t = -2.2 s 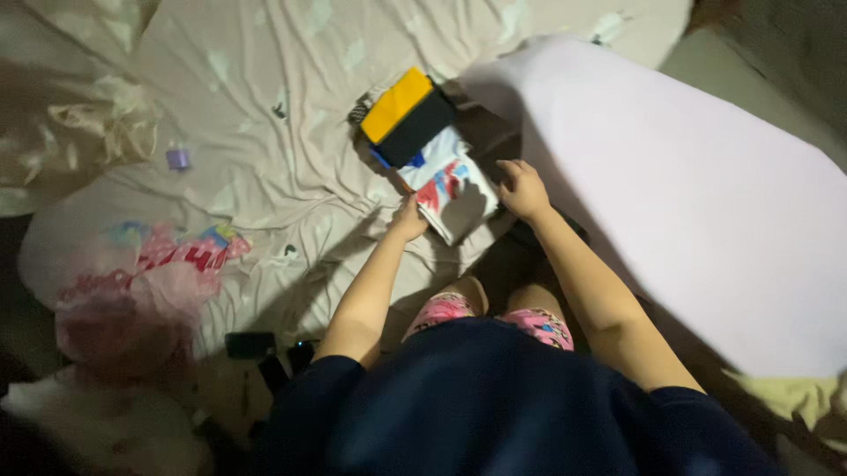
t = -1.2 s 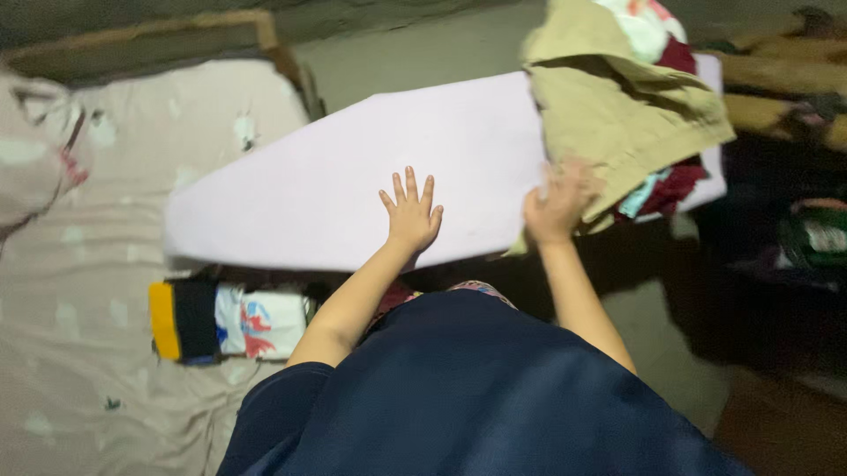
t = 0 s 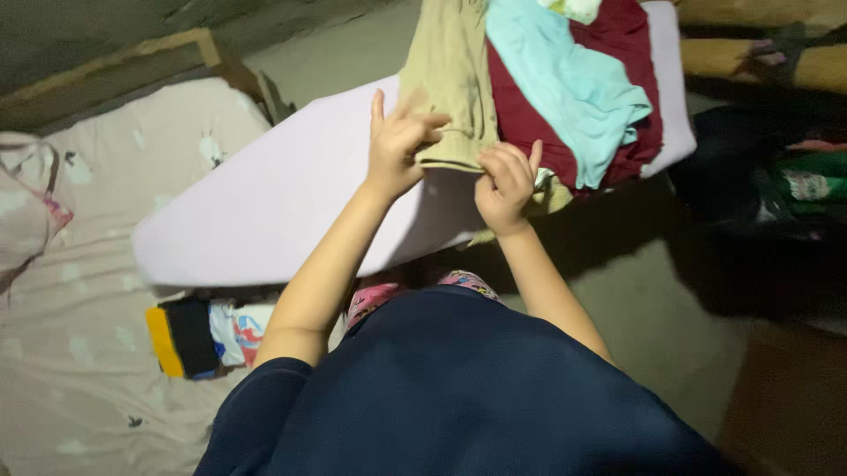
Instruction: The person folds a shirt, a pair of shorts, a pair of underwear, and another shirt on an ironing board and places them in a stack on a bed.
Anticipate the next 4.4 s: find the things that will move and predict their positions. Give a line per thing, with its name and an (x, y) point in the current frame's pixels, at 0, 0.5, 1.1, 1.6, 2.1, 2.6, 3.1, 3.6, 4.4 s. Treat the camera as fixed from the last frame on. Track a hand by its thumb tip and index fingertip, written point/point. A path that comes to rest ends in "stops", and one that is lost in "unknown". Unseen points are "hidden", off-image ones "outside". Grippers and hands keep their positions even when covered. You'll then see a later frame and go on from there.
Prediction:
khaki shorts: (450, 86) (408, 104) (356, 142) (308, 141) (316, 218) (275, 176) (255, 211) (307, 170) (371, 159)
left hand: (436, 143)/(428, 132) (312, 146)/(300, 155) (198, 158)/(184, 145) (299, 185)/(290, 177) (293, 212)/(274, 170) (150, 194)/(129, 175) (106, 205)/(73, 183) (141, 199)/(119, 185) (278, 229)/(277, 229)
right hand: (490, 171)/(481, 161) (482, 145)/(482, 133) (407, 82)/(407, 74) (320, 189)/(308, 167) (333, 204)/(327, 170) (367, 203)/(365, 189) (381, 213)/(381, 201) (439, 106)/(425, 104) (476, 166)/(476, 170)

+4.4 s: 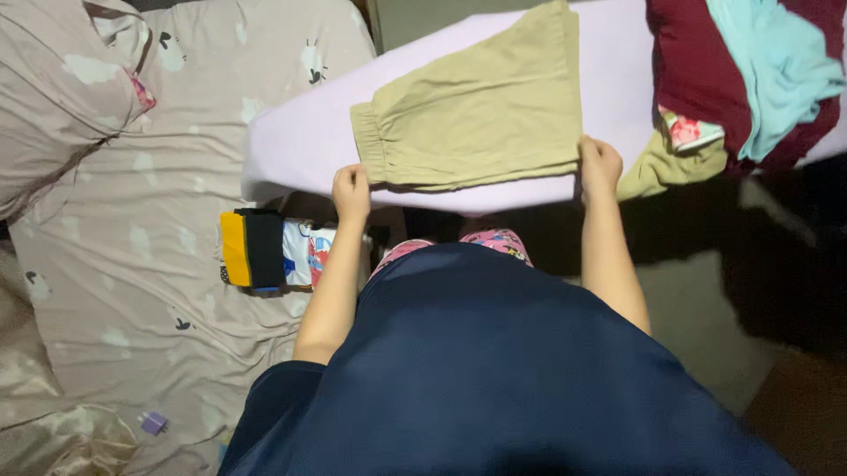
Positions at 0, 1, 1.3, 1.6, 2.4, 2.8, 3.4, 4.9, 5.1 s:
khaki shorts: (479, 112) (485, 107) (485, 107) (485, 107) (485, 133) (479, 154) (466, 154) (464, 155) (440, 155)
left hand: (362, 170)/(360, 170) (424, 167)/(393, 110) (429, 173)/(399, 113) (428, 174)/(403, 117) (392, 123)/(394, 98) (388, 138)/(393, 135) (456, 150)/(459, 112) (528, 135)/(521, 124) (504, 127)/(507, 129)
right hand: (585, 142)/(582, 147) (451, 114)/(451, 80) (525, 80)/(540, 47) (427, 125)/(421, 100) (562, 64)/(558, 51) (579, 138)/(568, 135) (469, 141)/(466, 106) (544, 139)/(545, 130) (509, 157)/(506, 142)

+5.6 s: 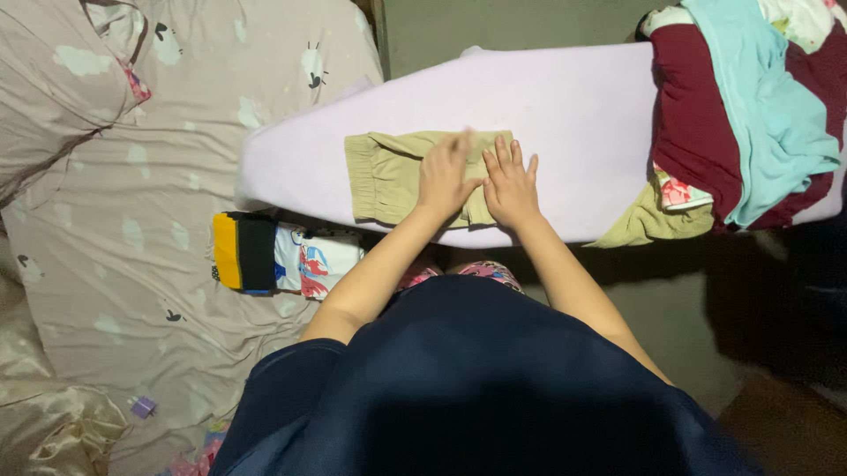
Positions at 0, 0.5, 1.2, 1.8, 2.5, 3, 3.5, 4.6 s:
khaki shorts: (426, 177) (426, 177) (439, 180) (437, 186) (444, 191) (436, 199) (448, 207) (275, 284)
left hand: (479, 185)/(465, 137) (467, 228)/(469, 140) (419, 165)/(414, 129) (406, 179)/(404, 162) (407, 184)/(401, 163) (402, 185)/(400, 167) (411, 204)/(413, 203) (308, 316)/(301, 311)
right hand: (486, 181)/(488, 152) (476, 155)/(486, 120) (491, 212)/(508, 202) (441, 243)/(434, 229) (411, 229)/(404, 195) (436, 190)/(444, 156) (489, 225)/(506, 193) (301, 270)/(298, 245)

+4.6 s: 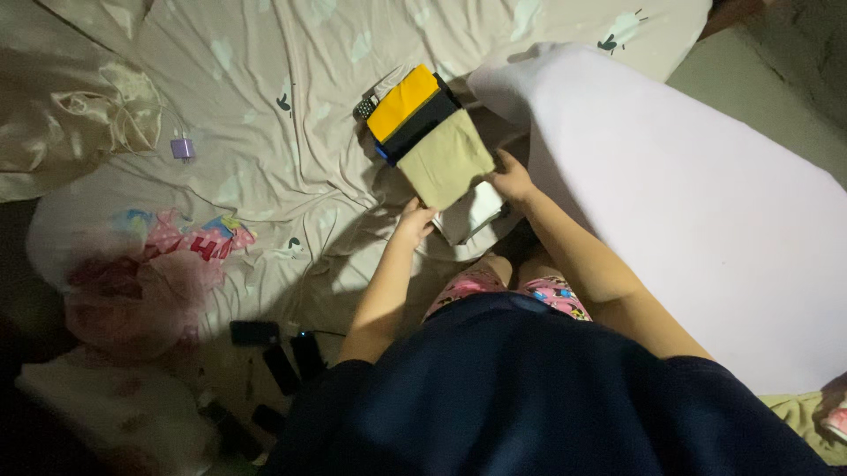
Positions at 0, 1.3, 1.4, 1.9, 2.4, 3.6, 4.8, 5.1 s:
khaki shorts: (446, 160) (478, 184) stops
light blue underwear: outside outside outside outside outside outside (794, 323) (790, 319)
left hand: (436, 209)/(429, 197) (659, 328)/(689, 304) (675, 347)/(707, 324) (714, 405)/(749, 388) (722, 436)/(752, 436) (753, 374)/(776, 389) (833, 273)/outside (845, 291)/outside
right hand: (487, 177)/(499, 153) (676, 334)/(709, 321) (696, 361)/(728, 348) outside outside (754, 395)/(788, 369) (732, 318)/(746, 290) (730, 301)/(772, 275)

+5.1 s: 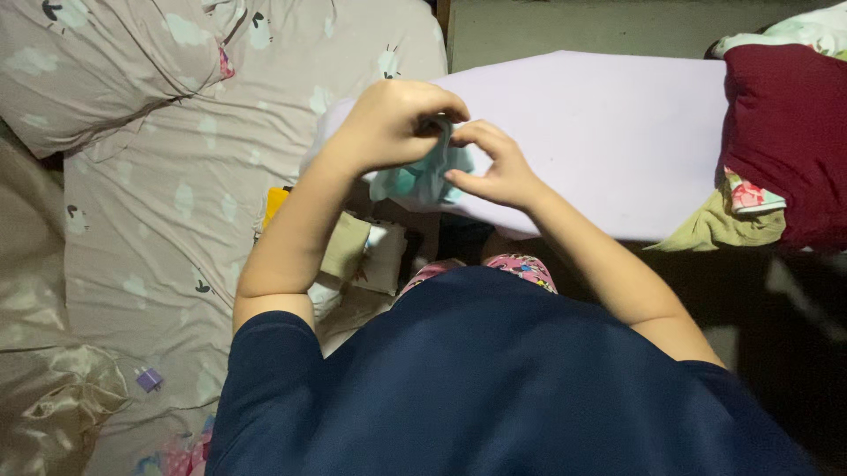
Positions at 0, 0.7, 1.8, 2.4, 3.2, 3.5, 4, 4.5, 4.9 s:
light blue underwear: (421, 172) (451, 131) (510, 192) (519, 127) (521, 136) (521, 136) (521, 136) (520, 127) (522, 128)
left hand: (438, 129)/(460, 111) (339, 98)/(356, 82) (356, 168)/(374, 158) (418, 61)/(417, 58) (467, 118)/(464, 84) (426, 123)/(416, 93) (463, 216)/(474, 181) (487, 167)/(487, 153) (490, 201)/(504, 173)
right hand: (450, 180)/(449, 145) (671, 154)/(676, 155) (665, 204)/(655, 201) (646, 80)/(653, 76) (559, 110)/(569, 78) (618, 120)/(638, 91) (550, 206)/(568, 167) (533, 182)/(535, 168) (499, 190)/(495, 167)

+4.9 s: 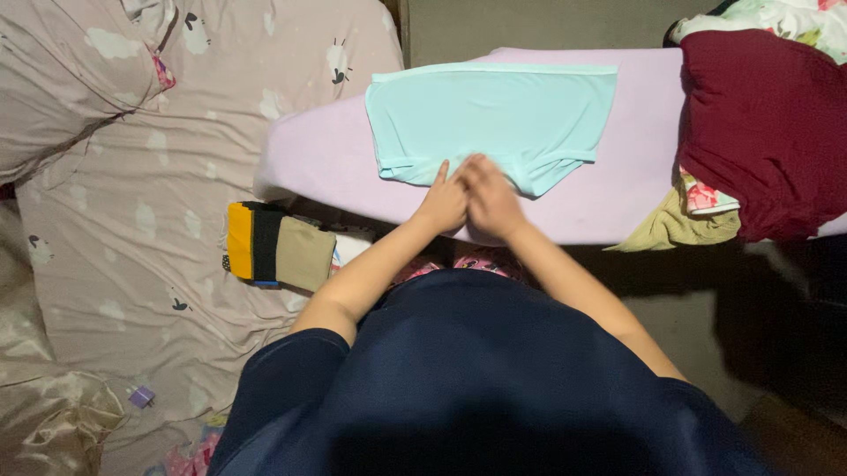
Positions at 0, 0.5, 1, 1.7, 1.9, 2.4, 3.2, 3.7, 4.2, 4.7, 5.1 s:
light blue underwear: (490, 126) (493, 114) (493, 114) (494, 90) (499, 90) (502, 85) (513, 129) (513, 129) (512, 125) (485, 133) (484, 134)
left hand: (466, 200)/(476, 170) (464, 180)/(474, 148) (443, 162)/(460, 142) (399, 71)/(395, 67) (401, 82)/(365, 79) (396, 78)/(387, 74) (506, 142)/(493, 104) (446, 148)/(422, 119) (503, 123)/(499, 103) (507, 133)/(491, 106) (502, 141)/(497, 104)
right hand: (473, 191)/(466, 169) (486, 189)/(507, 145) (505, 168)/(491, 146) (583, 79)/(583, 72) (593, 83)/(633, 54) (616, 82)/(623, 59) (531, 129)/(531, 93) (594, 107)/(605, 71) (571, 110)/(596, 62) (532, 129)/(525, 102) (517, 137)/(512, 103)

